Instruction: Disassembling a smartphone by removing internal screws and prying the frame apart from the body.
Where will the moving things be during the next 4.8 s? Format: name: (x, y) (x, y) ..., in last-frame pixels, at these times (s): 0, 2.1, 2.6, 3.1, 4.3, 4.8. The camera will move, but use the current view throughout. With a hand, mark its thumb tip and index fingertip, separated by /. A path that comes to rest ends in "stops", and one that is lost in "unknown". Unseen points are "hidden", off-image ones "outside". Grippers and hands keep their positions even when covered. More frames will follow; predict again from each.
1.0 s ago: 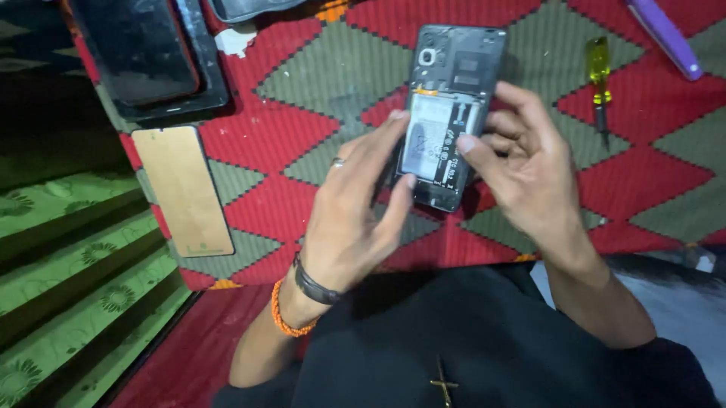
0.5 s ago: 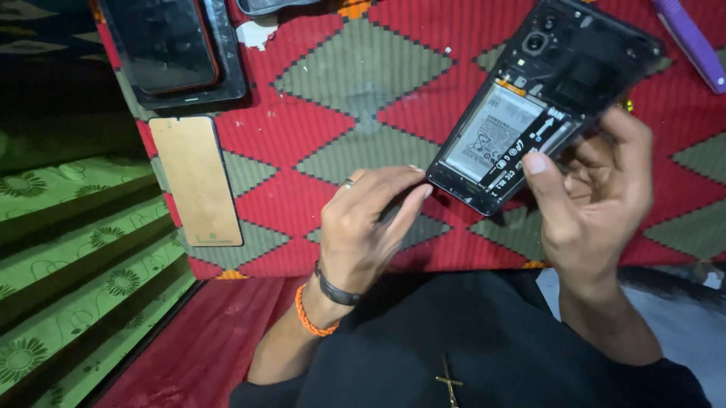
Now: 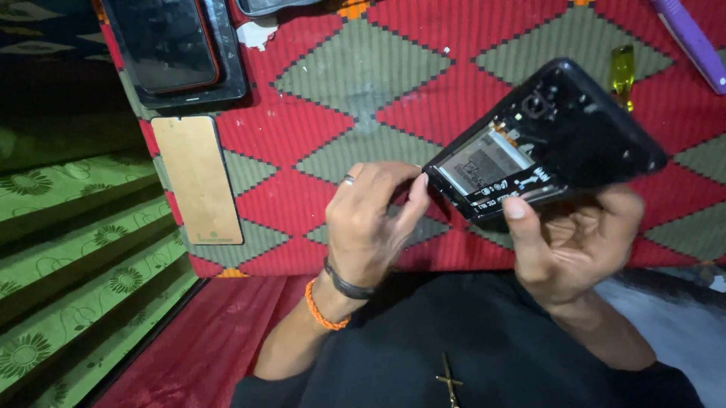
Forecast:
black smartphone with exposed battery: (531, 153) (396, 139) (386, 129) (373, 124) (453, 144) (474, 192)
black flat pry scraper tool: hidden hidden hidden (614, 173) (623, 130) (634, 185)
left hand: (423, 174)/(417, 178) (429, 169)/(402, 86) (415, 151)/(386, 69) (411, 139)/(347, 58) (479, 233)/(456, 219) (491, 199)/(499, 124)

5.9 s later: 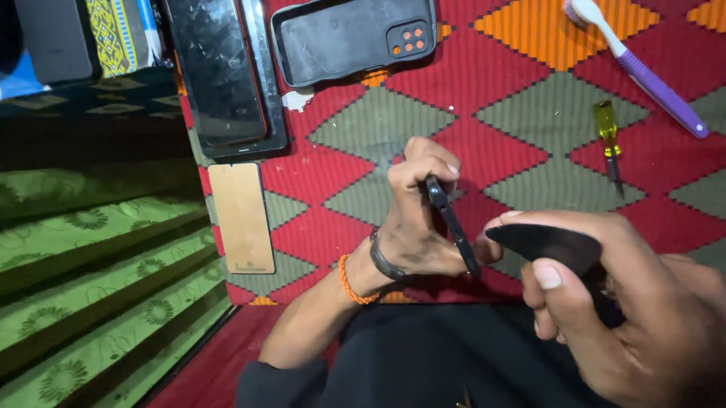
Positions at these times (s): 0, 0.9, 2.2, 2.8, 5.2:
black smartphone with exposed battery: (449, 222) (450, 220) (477, 231) (463, 211) (492, 224)
black flat pry scraper tool: (567, 252) (562, 237) (592, 264) (623, 235) hidden
left hand: (499, 236)/(446, 176) (499, 244)/(443, 171) (516, 230)/(470, 183) (518, 222)/(454, 157) (538, 264)/(491, 176)
right hand: (549, 248)/(514, 217) (542, 247)/(538, 259) (583, 298)/(573, 274) (595, 250)/(566, 206) unknown

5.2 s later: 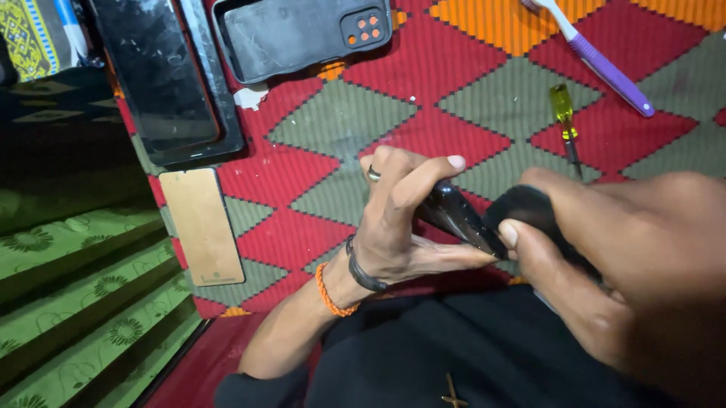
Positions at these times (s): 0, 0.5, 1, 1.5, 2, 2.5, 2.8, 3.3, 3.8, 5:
black smartphone with exposed battery: (456, 215) (447, 216) (459, 227) (443, 204) (409, 220) (395, 205) (386, 209) (388, 206) (396, 209) (403, 213)
black flat pry scraper tool: hidden hidden (556, 221) (591, 226) (548, 251) (527, 250) (518, 252) (528, 247) (544, 243) (549, 245)
left hand: (503, 252)/(452, 167) (499, 255)/(442, 169) (495, 265)/(466, 176) (452, 258)/(444, 242) (447, 231)/(458, 219) (426, 215)/(424, 200) (418, 220)/(420, 209) (420, 226)/(417, 211) (445, 240)/(441, 245) (446, 240)/(441, 239)

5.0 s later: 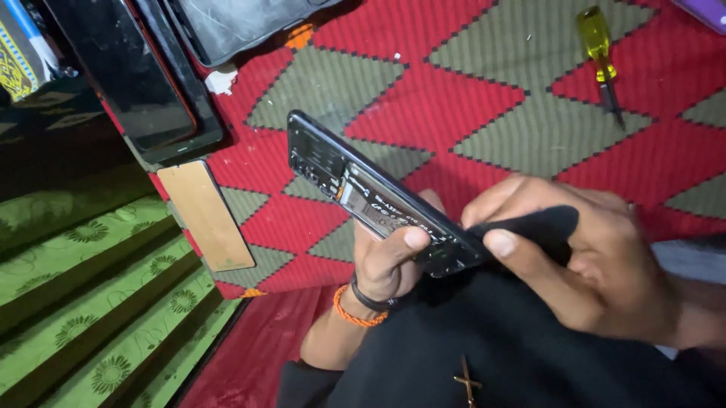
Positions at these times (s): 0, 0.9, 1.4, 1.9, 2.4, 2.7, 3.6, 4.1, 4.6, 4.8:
black smartphone with exposed battery: (378, 197) (382, 177) (381, 181) (372, 185) (364, 187) (359, 189) (361, 191) (362, 187) (341, 202) (342, 201)
black flat pry scraper tool: (544, 232) (529, 235) (528, 235) (517, 242) (516, 239) (517, 244) (522, 245) (516, 247) (512, 249) (508, 248)
left hand: (425, 227)/(425, 223) (402, 188)/(410, 176) (407, 196)/(417, 192) (400, 205)/(405, 188) (398, 210)/(402, 198) (398, 214)/(389, 207) (399, 220)/(396, 216) (396, 211)/(393, 201) (390, 233)/(384, 222) (388, 235)/(380, 230)
right hand: (493, 233)/(481, 233) (488, 232)/(474, 233) (486, 232)/(477, 236) (476, 236)/(471, 234) (475, 232)/(459, 233) (473, 239)/(455, 247) (476, 246)/(462, 242) (469, 244)/(456, 243) (463, 257)/(454, 268) (461, 268)/(454, 271)

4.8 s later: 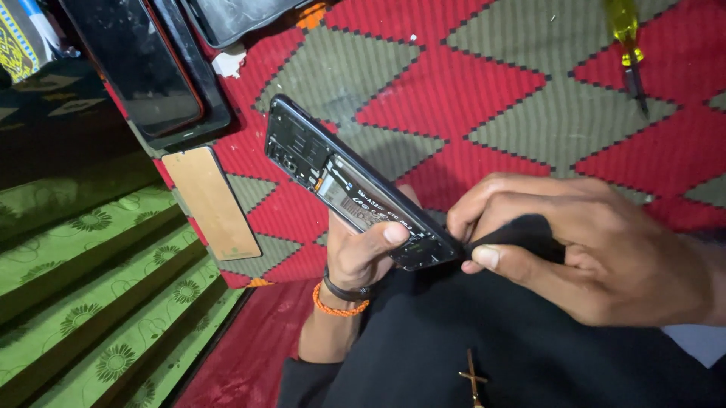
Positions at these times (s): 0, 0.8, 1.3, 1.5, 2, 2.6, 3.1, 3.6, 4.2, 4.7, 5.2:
black smartphone with exposed battery: (356, 189) (364, 197) (364, 176) (369, 173) (369, 181) (339, 201) (337, 193) (355, 202) (380, 198) (374, 179) (380, 189)
black flat pry scraper tool: (530, 238) (537, 225) (518, 222) (507, 221) (513, 224) (523, 237) (497, 235) (496, 227) (488, 178) (485, 164) (480, 186)
left hand: (404, 224)/(394, 220) (422, 233)/(417, 225) (392, 195)/(385, 159) (393, 192)/(391, 166) (395, 201)/(400, 201) (391, 230)/(384, 225) (392, 233)/(378, 203) (410, 252)/(399, 226) (433, 247)/(425, 212) (434, 227)/(426, 206) (408, 195)/(372, 161)
right hand: (481, 258)/(472, 262) (491, 235)/(495, 248) (473, 224)/(458, 222) (466, 223)/(457, 229) (474, 230)/(460, 231) (469, 244)/(458, 247) (453, 260)/(447, 275) (451, 252)/(467, 273) (448, 187)/(451, 212) (454, 170)/(460, 194) (444, 195)/(444, 214)

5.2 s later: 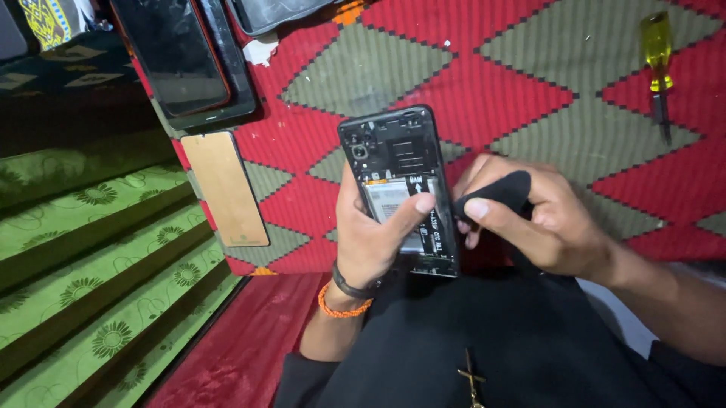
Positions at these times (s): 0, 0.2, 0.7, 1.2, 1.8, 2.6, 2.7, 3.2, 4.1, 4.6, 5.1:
black smartphone with exposed battery: (400, 190) (412, 203) (404, 200) (423, 214) (431, 219) (418, 162) (420, 163) (427, 167) (431, 167) (446, 144) (417, 177)
black flat pry scraper tool: (506, 197) (516, 188) (507, 194) (527, 170) (533, 147) (531, 137) (532, 139) (538, 148) (544, 160) (551, 189) (585, 190)
left hand: (430, 198)/(394, 162) (442, 211)/(429, 183) (429, 203)/(413, 183) (450, 217)/(448, 188) (457, 223)/(449, 189) (460, 192)/(395, 91) (474, 184)/(396, 90) (474, 179)/(404, 94) (467, 190)/(413, 122) (370, 226)/(333, 163) (394, 181)/(366, 145)
right hand: (470, 202)/(466, 221) (480, 186)/(473, 208) (469, 198)/(468, 227) (484, 172)/(482, 190) (495, 140)/(489, 157) (495, 135)/(477, 139) (496, 137)/(479, 144) (494, 146)/(493, 150) (506, 147)/(512, 155) (553, 154)/(538, 163) (573, 152)/(572, 133)

